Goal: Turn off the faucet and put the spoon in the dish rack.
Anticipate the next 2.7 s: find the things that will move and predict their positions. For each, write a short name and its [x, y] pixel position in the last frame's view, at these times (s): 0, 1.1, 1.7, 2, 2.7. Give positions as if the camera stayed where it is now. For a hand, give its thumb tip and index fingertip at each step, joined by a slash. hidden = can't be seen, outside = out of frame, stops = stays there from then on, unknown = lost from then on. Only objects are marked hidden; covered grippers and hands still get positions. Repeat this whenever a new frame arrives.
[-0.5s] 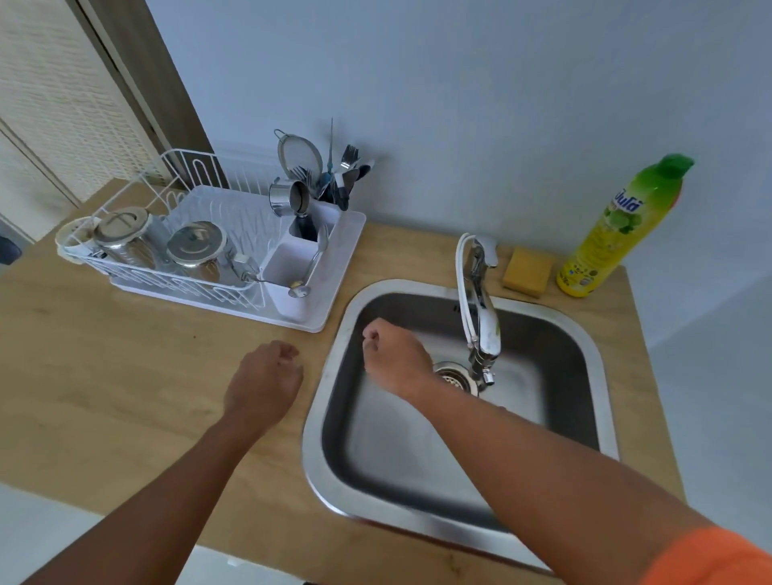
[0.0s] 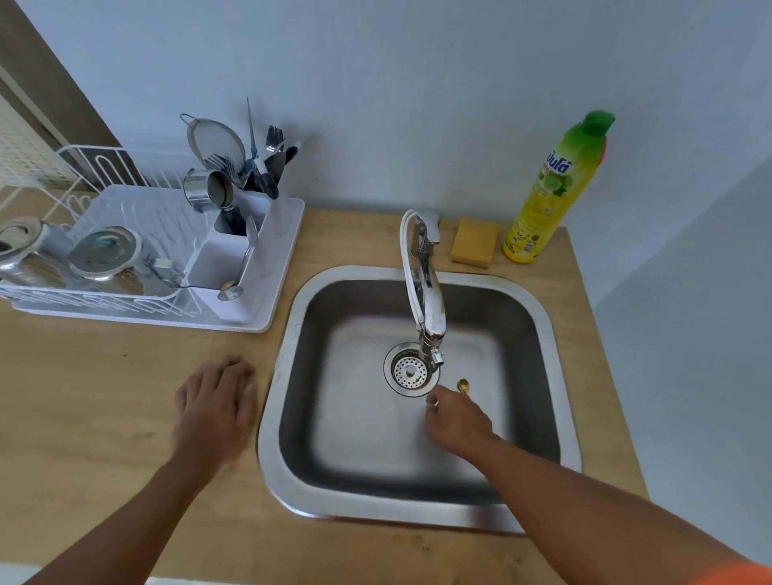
small gold spoon: [464, 391] [466, 419] [337, 363] [256, 254] [224, 236]
left hand: [249, 389]/[246, 375] [249, 386]/[243, 352] stops
right hand: [431, 402]/[429, 407] [467, 411]/[475, 417] [340, 355]/[345, 363] [263, 261]/[270, 272] [230, 242]/[228, 251]

